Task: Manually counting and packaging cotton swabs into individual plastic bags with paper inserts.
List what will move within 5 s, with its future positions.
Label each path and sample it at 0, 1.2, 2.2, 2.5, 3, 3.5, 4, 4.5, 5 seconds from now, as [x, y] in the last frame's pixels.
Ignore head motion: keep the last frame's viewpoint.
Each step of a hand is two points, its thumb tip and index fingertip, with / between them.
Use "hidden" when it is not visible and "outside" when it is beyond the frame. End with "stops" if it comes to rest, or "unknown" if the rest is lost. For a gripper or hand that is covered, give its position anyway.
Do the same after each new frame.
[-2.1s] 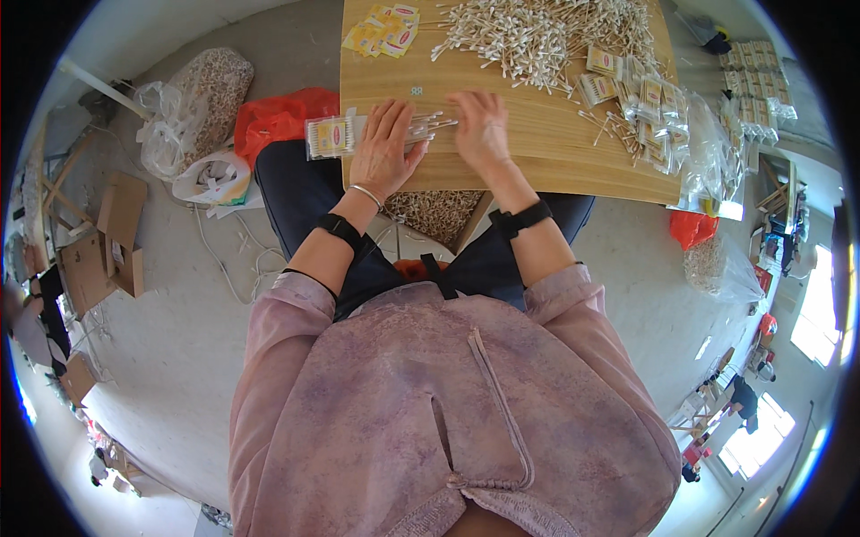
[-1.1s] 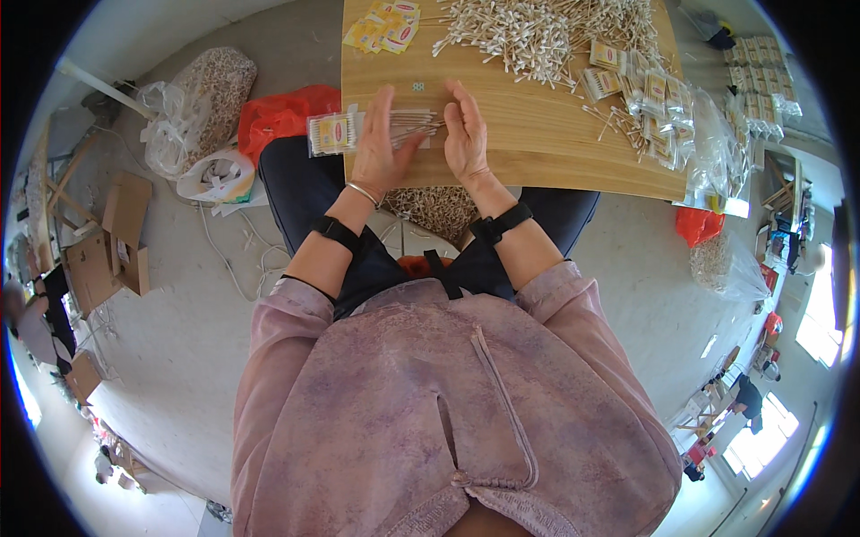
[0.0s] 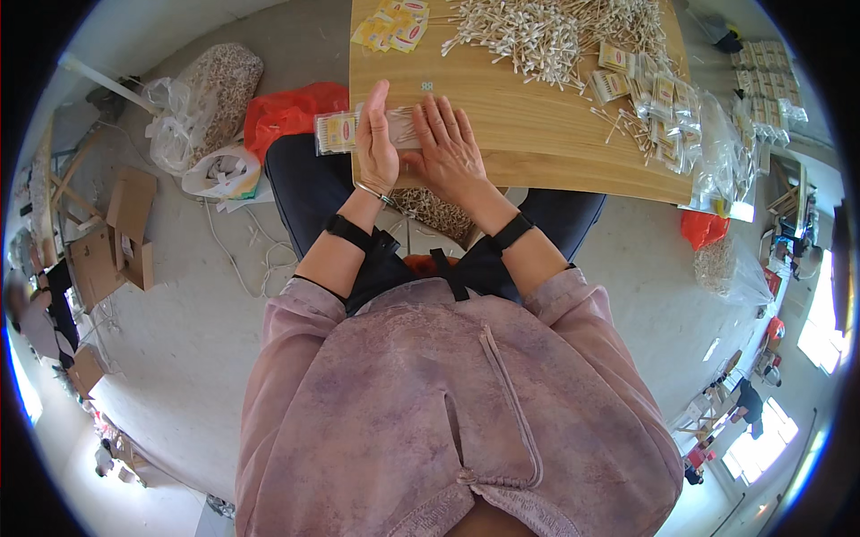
left hand: [367, 110]/[375, 84] [363, 111]/[376, 85] [397, 117]/[391, 90] [424, 129]/[421, 105] [422, 124]/[419, 103] [414, 124]/[411, 98] [407, 125]/[400, 95] [403, 127]/[390, 91] [401, 127]/[391, 89]
right hand: [407, 153]/[419, 107] [429, 133]/[429, 109] [447, 100]/[464, 64] [495, 72]/[512, 39] [498, 87]/[502, 62] [460, 96]/[457, 77] [431, 83]/[446, 60] [429, 103]/[424, 97] [435, 105]/[435, 97]

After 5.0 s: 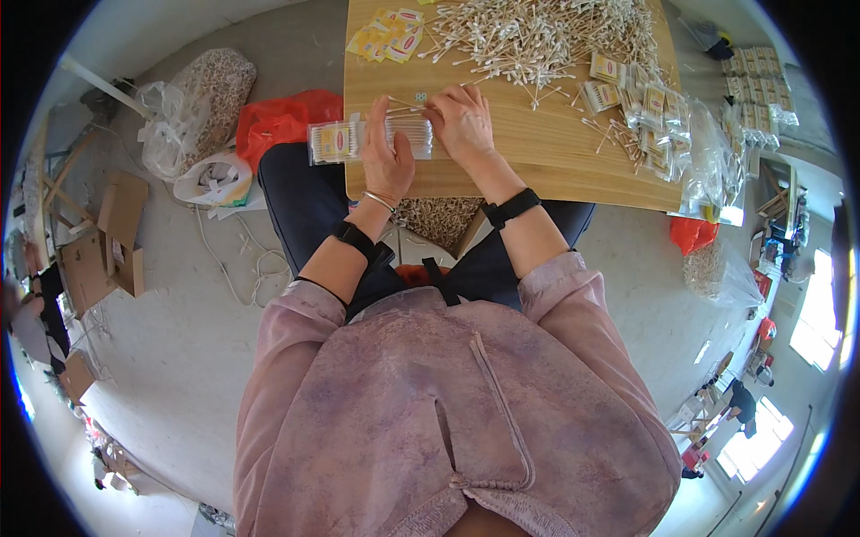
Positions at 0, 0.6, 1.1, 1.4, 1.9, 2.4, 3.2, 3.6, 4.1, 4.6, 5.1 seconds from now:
left hand: [395, 136]/[386, 99] [386, 133]/[377, 103] [378, 128]/[373, 98] [375, 129]/[368, 97] [376, 128]/[374, 97] [377, 126]/[378, 99] [380, 128]/[386, 106] [379, 125]/[387, 103] [376, 125]/[386, 104] [375, 135]/[376, 116] [404, 172]/[400, 145]
right hand: [428, 115]/[428, 107] [453, 166]/[454, 161] [442, 116]/[440, 86] [418, 124]/[409, 96] [421, 121]/[415, 100] [405, 122]/[398, 107] [434, 112]/[425, 91] [406, 148]/[416, 100] [393, 164]/[410, 114] unknown

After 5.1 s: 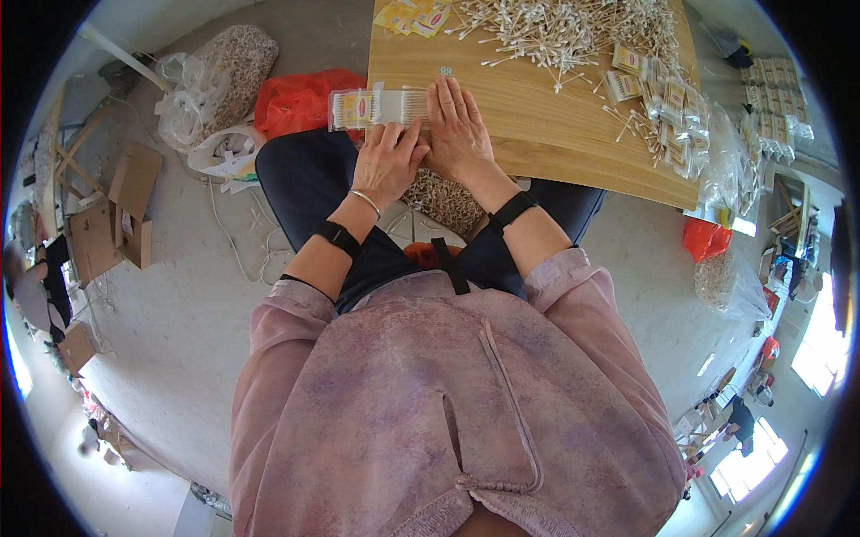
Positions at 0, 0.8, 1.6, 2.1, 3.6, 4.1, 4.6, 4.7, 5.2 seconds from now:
left hand: [423, 148]/[420, 121] [429, 151]/[420, 122] [435, 144]/[420, 112] [438, 139]/[420, 105] [418, 119]/[420, 96] [407, 103]/[403, 77] [399, 101]/[404, 78] [403, 100]/[407, 76] [332, 98]/[338, 86]

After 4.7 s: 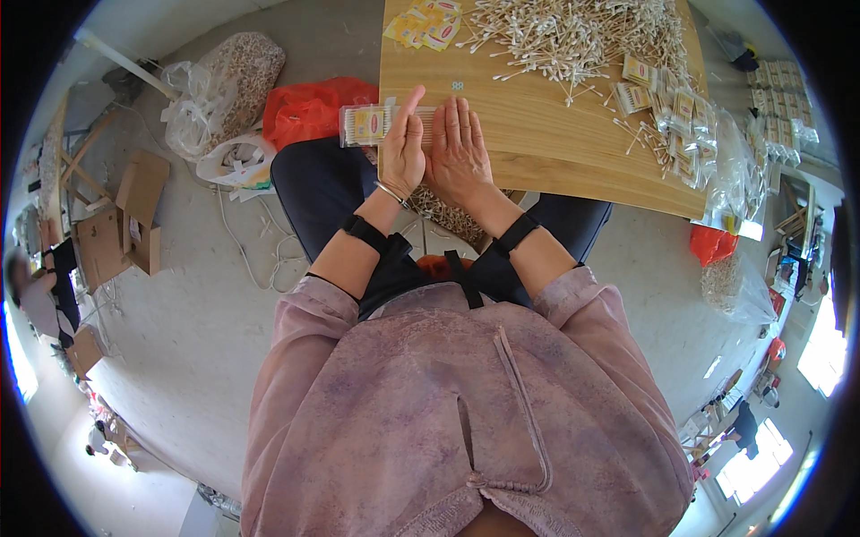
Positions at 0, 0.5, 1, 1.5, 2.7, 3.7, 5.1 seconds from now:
row of wooden cotton swabs: [427, 126] [420, 124] [392, 122] [382, 123] hidden hidden hidden
left hand: [417, 114]/[420, 88] [344, 110]/[349, 96] [346, 109]/[361, 93] [349, 114]/[358, 96] [352, 115]/[349, 90] [383, 108]/[382, 83] [440, 130]/[450, 117]
right hand: [418, 153]/[443, 108] [406, 151]/[436, 102] [383, 152]/[411, 100] [404, 113]/[419, 79] [418, 114]/[430, 78] [492, 102]/[511, 68] [523, 102]/[525, 78]

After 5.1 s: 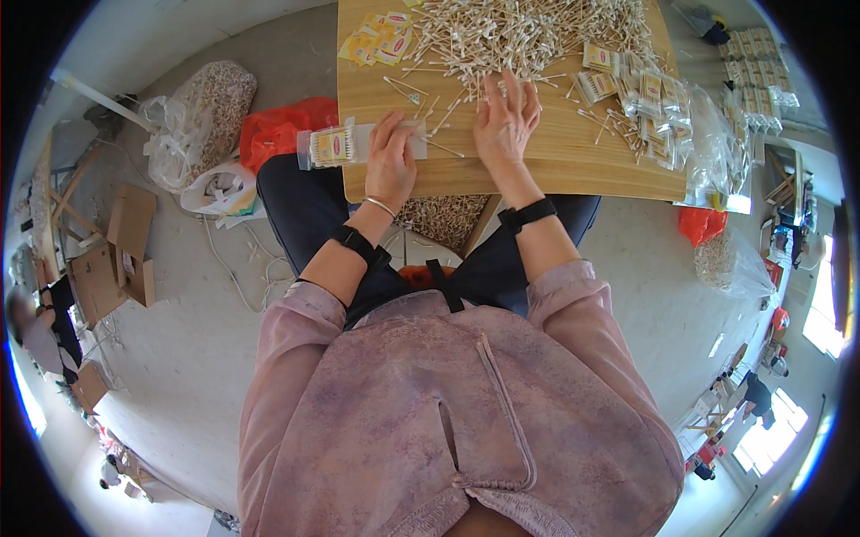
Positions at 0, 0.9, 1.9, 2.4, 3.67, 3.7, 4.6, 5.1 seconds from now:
right hand: [485, 104]/[485, 80] [425, 101]/[428, 94] [423, 81]/[418, 69] [458, 86]/[454, 72] [411, 109]/[416, 100] [412, 109]/[416, 100] [444, 146]/[452, 141] [432, 131]/[438, 126]

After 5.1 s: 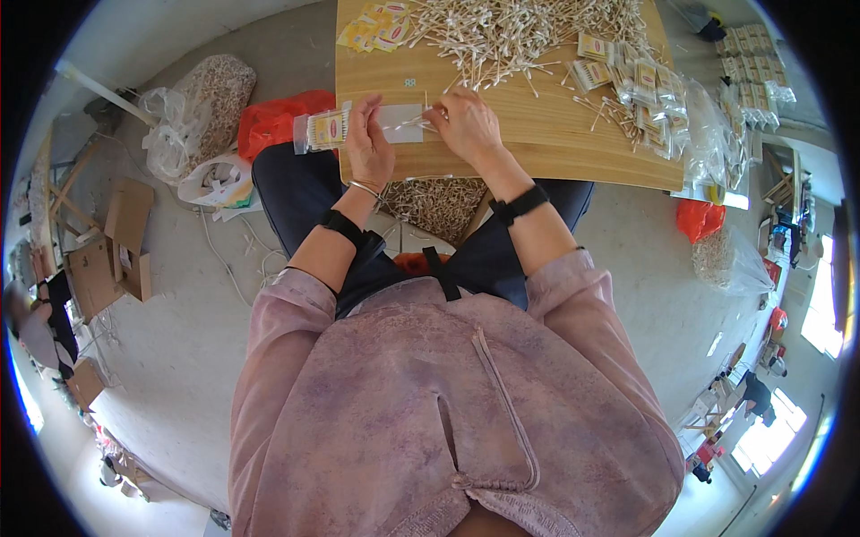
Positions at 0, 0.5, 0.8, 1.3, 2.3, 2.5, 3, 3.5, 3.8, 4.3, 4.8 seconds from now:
left hand: [372, 118]/[377, 97] [377, 126]/[388, 103] [380, 124]/[391, 102] [379, 126]/[391, 102] [411, 136]/[408, 114] [414, 134]/[409, 115] [412, 129]/[400, 99] [403, 129]/[403, 103] [386, 127]/[388, 96] [378, 123]/[382, 95] [413, 129]/[406, 98]
right hand: [427, 118]/[434, 114] [441, 128]/[445, 123] [439, 167]/[442, 157] [442, 145]/[443, 137] [447, 113]/[445, 103] [447, 109]/[449, 102] [434, 98]/[429, 92] [450, 121]/[446, 117] [429, 127]/[427, 122] [429, 163]/[430, 149] [451, 137]/[454, 118]

